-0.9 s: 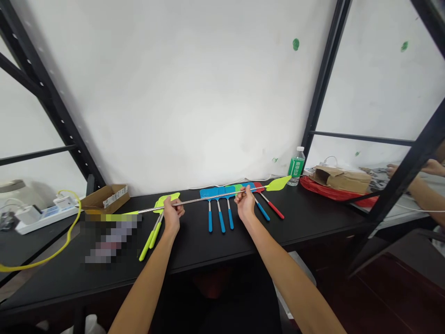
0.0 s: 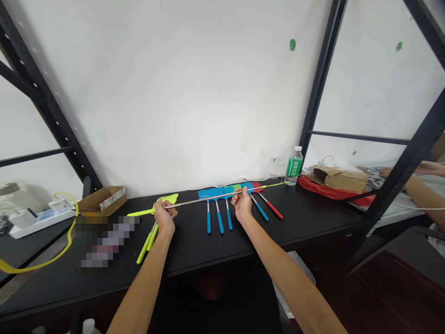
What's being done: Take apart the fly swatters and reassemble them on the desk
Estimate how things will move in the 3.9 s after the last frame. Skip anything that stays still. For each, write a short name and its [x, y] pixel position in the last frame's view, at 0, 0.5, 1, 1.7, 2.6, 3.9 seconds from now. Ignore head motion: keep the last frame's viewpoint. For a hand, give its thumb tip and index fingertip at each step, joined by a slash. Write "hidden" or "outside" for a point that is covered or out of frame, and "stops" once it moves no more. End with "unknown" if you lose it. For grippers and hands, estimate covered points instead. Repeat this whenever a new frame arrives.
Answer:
neon yellow telescopic fly swatter: [207, 199] [218, 196] [225, 194] [229, 173] [216, 174] [214, 184]
left hand: [164, 199]/[168, 210] [190, 199]/[190, 211] [175, 201]/[174, 211] [208, 210]/[207, 215] [209, 213]/[199, 227] [210, 215]/[200, 229]
right hand: [248, 184]/[237, 192] [233, 187]/[224, 194] [240, 184]/[232, 192] [222, 177]/[217, 181] [207, 180]/[202, 188] [215, 173]/[207, 183]

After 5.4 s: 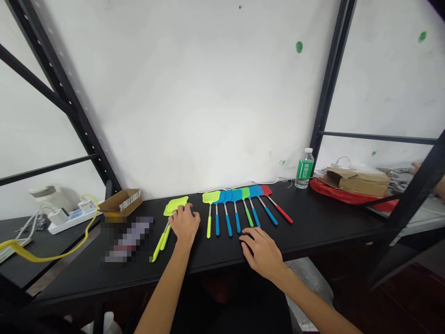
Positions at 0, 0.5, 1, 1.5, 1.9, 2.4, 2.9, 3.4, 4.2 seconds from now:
neon yellow telescopic fly swatter: [171, 223] [181, 227] [178, 224] [176, 226] [177, 226] [181, 226] [182, 225] [185, 218] [220, 197]
left hand: [194, 213]/[192, 207] [186, 218]/[188, 209] [183, 217]/[184, 209] [182, 219]/[182, 218] [185, 215]/[185, 217] [192, 214]/[191, 213] [193, 216]/[191, 214] [193, 212]/[192, 205] [222, 196]/[225, 192]
right hand: [245, 243]/[238, 239] [246, 243]/[238, 239] [245, 243]/[239, 238] [245, 244]/[239, 239] [245, 243]/[239, 239] [245, 244]/[239, 239] [246, 243]/[239, 239] [246, 243]/[239, 240] [225, 191]/[222, 193]

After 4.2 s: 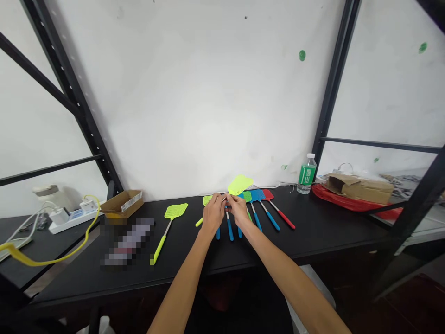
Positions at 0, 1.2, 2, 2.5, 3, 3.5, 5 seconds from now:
neon yellow telescopic fly swatter: [222, 200] [228, 199] [231, 201] [230, 202] [231, 204] [229, 203] [213, 204]
left hand: [224, 200]/[227, 196] [216, 208]/[217, 205] [218, 210]/[218, 206] [218, 210]/[218, 205] [213, 212]/[211, 210] [201, 212]/[199, 210] unknown
right hand: [227, 195]/[224, 197] [237, 188]/[234, 190] [238, 189]/[233, 199] [238, 192]/[233, 201] [249, 190]/[244, 199] [258, 187]/[254, 195] [269, 194]/[263, 197]

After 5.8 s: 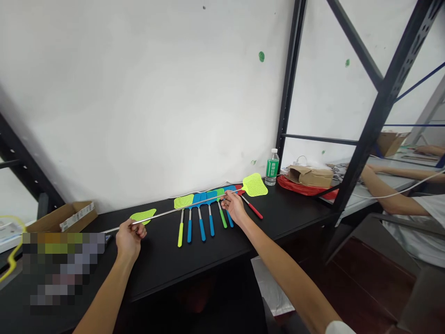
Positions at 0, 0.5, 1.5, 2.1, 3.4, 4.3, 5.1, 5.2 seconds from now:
neon yellow telescopic fly swatter: [174, 212] [175, 212] [170, 212] [177, 209] [179, 211] [190, 211] [200, 208] [206, 208]
left hand: [135, 219]/[133, 230] [132, 223]/[132, 229] [143, 215]/[137, 226] [144, 217]/[144, 216] [138, 219]/[145, 226] [114, 226]/[125, 234] [146, 218]/[146, 225] [150, 219]/[150, 225]
right hand: [228, 191]/[226, 193] [229, 190]/[226, 193] [230, 191]/[229, 193] [231, 191]/[229, 193] [243, 188]/[235, 194] [247, 187]/[238, 193] [243, 189]/[233, 195] [244, 188]/[234, 197]

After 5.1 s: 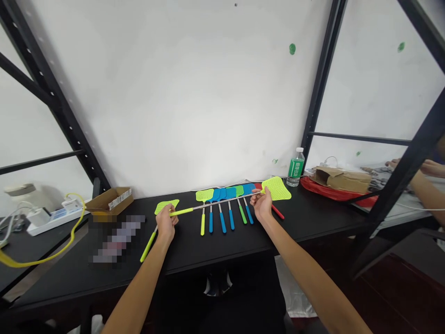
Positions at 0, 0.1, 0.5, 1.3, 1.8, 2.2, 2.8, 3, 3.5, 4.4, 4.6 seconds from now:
neon yellow telescopic fly swatter: [222, 201] [228, 201] [225, 199] [213, 200] [209, 198] [197, 205] [195, 209] stops
neon yellow telescopic fly swatter: [156, 228] [156, 228] [156, 228] [156, 228] [156, 228] [156, 228] [156, 228] [156, 228] [156, 228] [168, 227] [167, 227]
left hand: [175, 205]/[175, 211] [178, 206]/[178, 212] [191, 208]/[187, 222] [189, 207]/[184, 223] [191, 208]/[194, 216] [188, 210]/[191, 205] [192, 215]/[191, 213] [196, 216]/[196, 218] [184, 212]/[186, 214] [173, 218]/[177, 209] [174, 216]/[177, 208]
right hand: [266, 186]/[255, 192] [266, 186]/[255, 193] [246, 187]/[236, 196] [217, 192]/[206, 202] [207, 192]/[202, 200] [208, 236]/[205, 242] [211, 243]/[208, 251] stops

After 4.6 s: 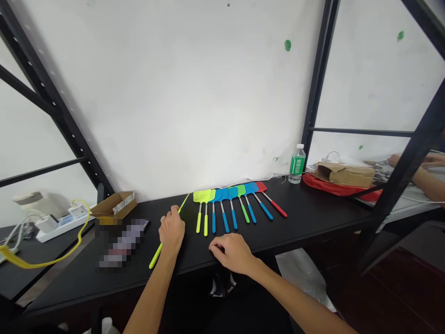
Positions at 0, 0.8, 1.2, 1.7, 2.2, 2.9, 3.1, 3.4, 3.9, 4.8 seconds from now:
neon yellow telescopic fly swatter: [170, 229] [181, 220] [181, 219] [184, 217] [188, 215] [212, 197] [213, 197] [217, 194] stops
left hand: [176, 218]/[178, 210] [191, 210]/[189, 202] [190, 212]/[190, 213] [195, 212]/[194, 208] [196, 213]/[197, 207] [215, 198]/[216, 191] [216, 198]/[215, 191] [213, 201]/[212, 198] [211, 203]/[211, 199] [203, 207]/[203, 205]
right hand: [213, 246]/[210, 252] [213, 246]/[209, 252] [214, 246]/[210, 252] [214, 247]/[210, 253] [214, 247]/[210, 253] [216, 192]/[215, 198] [217, 189]/[216, 194] [229, 181]/[230, 186] [221, 188]/[218, 195] [232, 181]/[229, 188]

